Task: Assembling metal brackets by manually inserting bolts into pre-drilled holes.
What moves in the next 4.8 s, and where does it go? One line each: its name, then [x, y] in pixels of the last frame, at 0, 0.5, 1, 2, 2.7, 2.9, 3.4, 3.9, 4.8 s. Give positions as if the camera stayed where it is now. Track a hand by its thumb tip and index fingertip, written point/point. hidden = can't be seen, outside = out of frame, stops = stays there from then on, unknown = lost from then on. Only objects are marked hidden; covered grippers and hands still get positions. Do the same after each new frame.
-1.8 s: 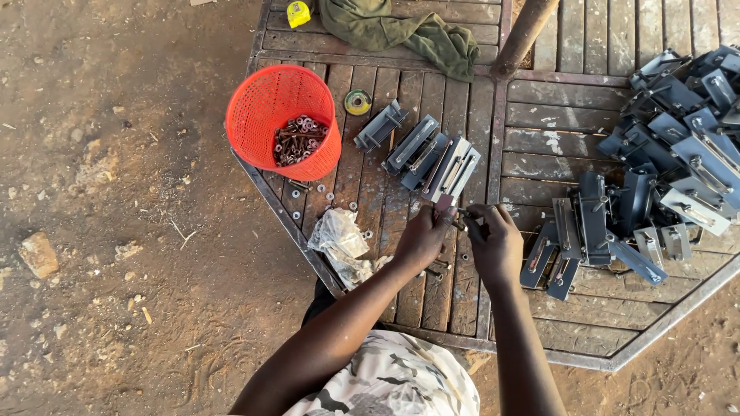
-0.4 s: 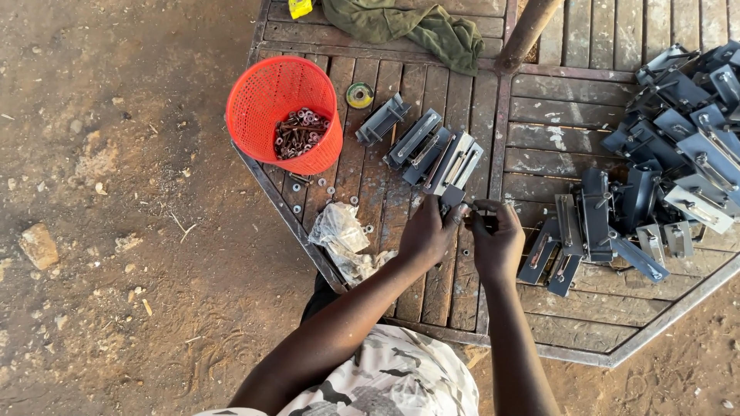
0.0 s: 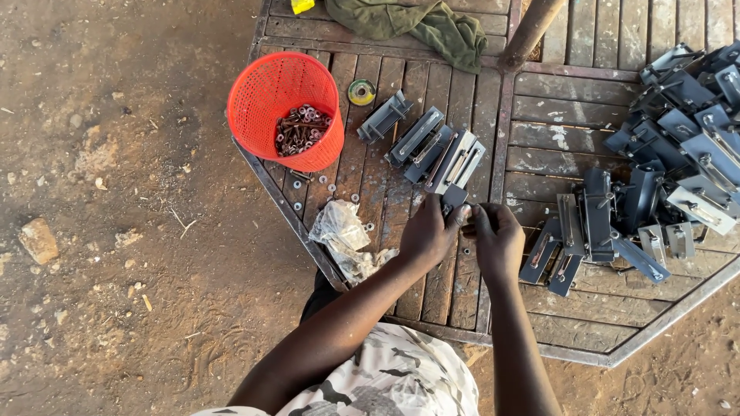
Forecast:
gray metal bracket with bolts: [451, 209] [453, 210] [455, 214] [461, 219] [483, 210] [520, 198] [553, 181] [558, 188] [558, 188]
gray metal bracket with bolts: [441, 162] [441, 162] [441, 162] [441, 162] [441, 162] [441, 162] [444, 159] [437, 168] [428, 203]
left hand: [466, 207]/[444, 209] [467, 212]/[445, 212] [470, 215]/[448, 213] [472, 218]/[450, 211] [478, 199]/[464, 210] [471, 174]/[454, 171] [464, 164]/[444, 144] [446, 158]/[429, 150] [434, 165]/[436, 181]
right hand: [478, 206]/[476, 209] [487, 202]/[484, 203] [475, 214]/[476, 214] [476, 217]/[468, 221] [474, 238]/[503, 205] [508, 222]/[535, 196] [551, 195]/[570, 174] [479, 246]/[480, 235] [465, 233]/[466, 226]

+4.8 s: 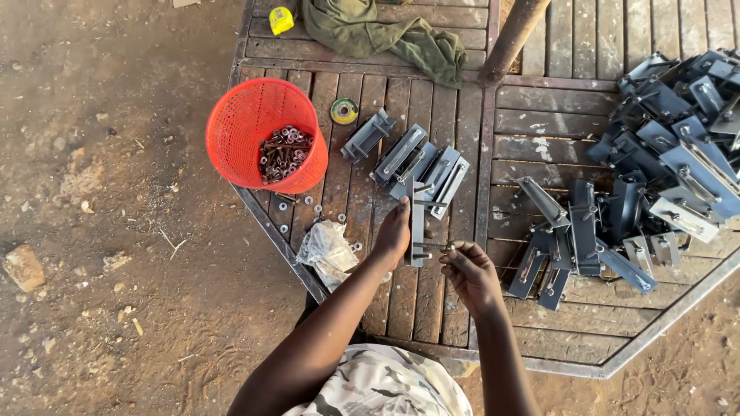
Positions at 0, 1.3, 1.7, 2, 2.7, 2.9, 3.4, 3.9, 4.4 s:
small metal nut: [450, 247] [445, 261] [444, 256] [443, 254] [449, 257] [446, 258] [442, 257] [446, 262] [442, 238]
left hand: [417, 190]/[422, 203] [410, 206]/[422, 226] [403, 204]/[416, 222] [405, 204]/[417, 225] [412, 203]/[426, 227] [411, 203]/[423, 223] [410, 203]/[423, 228] [414, 209]/[427, 232] [396, 199]/[410, 217]
right hand: [453, 253]/[454, 246] [453, 249]/[446, 272] [450, 252]/[439, 261] [447, 254]/[439, 258] [455, 244]/[436, 264] [457, 246]/[440, 274] [438, 258]/[439, 258] [486, 248]/[470, 254] [469, 255]/[456, 252]

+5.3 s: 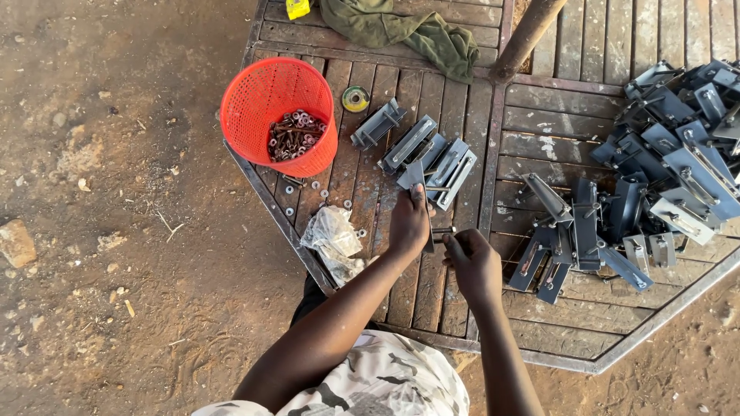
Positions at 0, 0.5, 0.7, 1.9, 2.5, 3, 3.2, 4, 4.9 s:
gray metal bracket with bolts: [422, 207] [423, 208] [422, 207] [419, 211] [421, 207] [423, 220] [426, 222] [430, 223] [433, 223]
small metal nut: [453, 229] [456, 231] [455, 232] [450, 236] [452, 232] [449, 250] [453, 255] stops
small metal nut: hidden hidden hidden [476, 261] [476, 261] [461, 219] [460, 218] [466, 222] [468, 221]
left hand: [417, 184]/[423, 202] [418, 186]/[424, 202] [416, 186]/[422, 204] [415, 190]/[421, 206] [419, 184]/[426, 204] [431, 197]/[431, 223] [425, 202]/[427, 223] [428, 206]/[427, 220] [431, 204]/[432, 219]
right hand: [445, 236]/[450, 241] [444, 239]/[447, 247] [445, 243]/[455, 228] [468, 270]/[480, 271] [471, 264]/[478, 259] [464, 223]/[468, 220] [465, 222]/[464, 213] [469, 223]/[463, 225] [470, 226]/[470, 218]

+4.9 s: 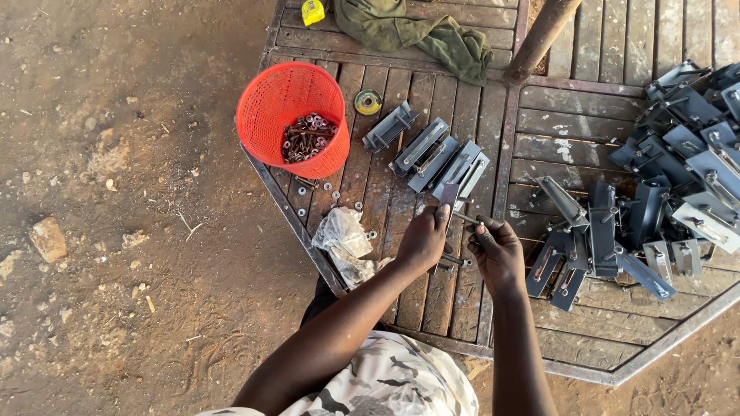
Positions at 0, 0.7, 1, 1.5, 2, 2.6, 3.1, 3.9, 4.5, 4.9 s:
small metal nut: [479, 224] [486, 225] [490, 224] [487, 223] [485, 225] [490, 230] [487, 229] [492, 232] [484, 230] [489, 233]
left hand: [441, 206]/[442, 222] [449, 205]/[450, 225] [446, 203]/[449, 223] [445, 203]/[449, 224] [444, 204]/[447, 226] [450, 206]/[450, 226] [447, 204]/[449, 224] [456, 210]/[454, 228] [450, 205]/[452, 226] [454, 209]/[453, 227]
right hand: [481, 229]/[481, 221] [492, 220]/[475, 233] [492, 225]/[484, 221] [489, 224]/[485, 216] [488, 229]/[490, 219] [495, 226]/[484, 230] [494, 224]/[485, 224] [501, 221]/[482, 241] [487, 227]/[483, 228] [498, 222]/[478, 255]

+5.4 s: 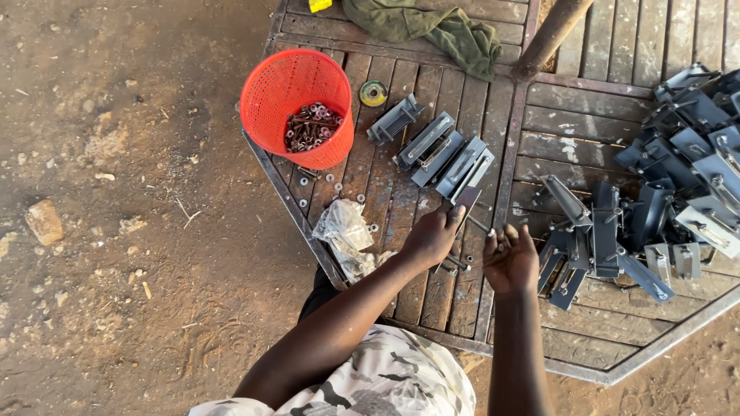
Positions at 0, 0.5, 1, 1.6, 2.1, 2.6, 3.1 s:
right hand: [524, 227]/[506, 228] [513, 224]/[504, 215] [491, 215]/[497, 203] [493, 212]/[490, 213] [496, 212]/[494, 220] [487, 213]/[493, 216] [500, 209]/[490, 216]

